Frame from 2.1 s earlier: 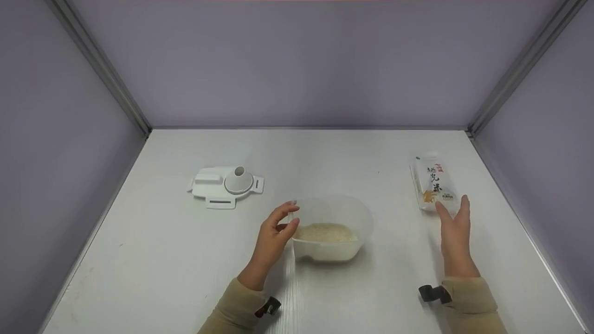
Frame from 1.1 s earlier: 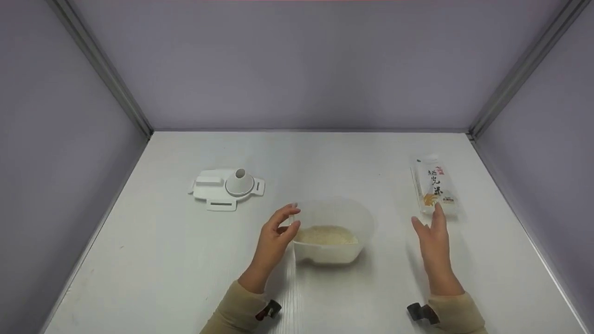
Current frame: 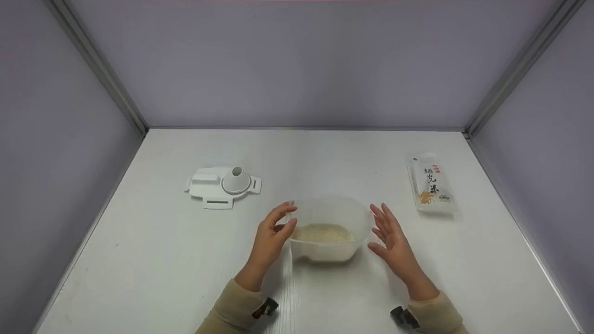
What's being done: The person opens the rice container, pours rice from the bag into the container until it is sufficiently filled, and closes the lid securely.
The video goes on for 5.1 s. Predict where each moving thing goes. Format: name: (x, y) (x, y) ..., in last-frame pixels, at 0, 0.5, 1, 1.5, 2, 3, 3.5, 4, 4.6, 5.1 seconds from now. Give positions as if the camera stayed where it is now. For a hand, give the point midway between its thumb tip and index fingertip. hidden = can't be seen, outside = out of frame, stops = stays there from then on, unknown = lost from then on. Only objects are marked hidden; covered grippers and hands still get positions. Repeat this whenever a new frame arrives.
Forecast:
left hand: (294, 214) (294, 214) (294, 214) (294, 212) (286, 214) (243, 217) (222, 217) (210, 216) (205, 206) (204, 196)
right hand: (373, 223) (358, 223) (351, 228) stops

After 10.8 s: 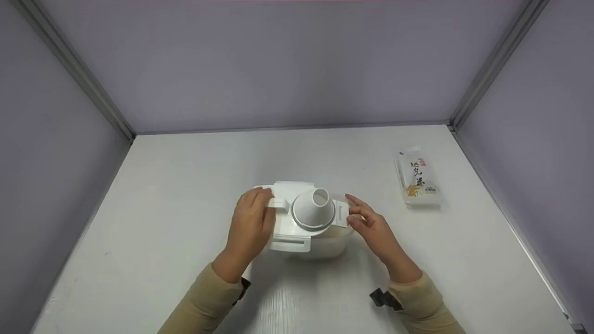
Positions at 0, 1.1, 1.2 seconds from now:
white container lid with spout: (294, 212) (314, 214) hidden
left hand: (271, 199) (290, 203) unknown
right hand: (343, 216) (359, 212) unknown

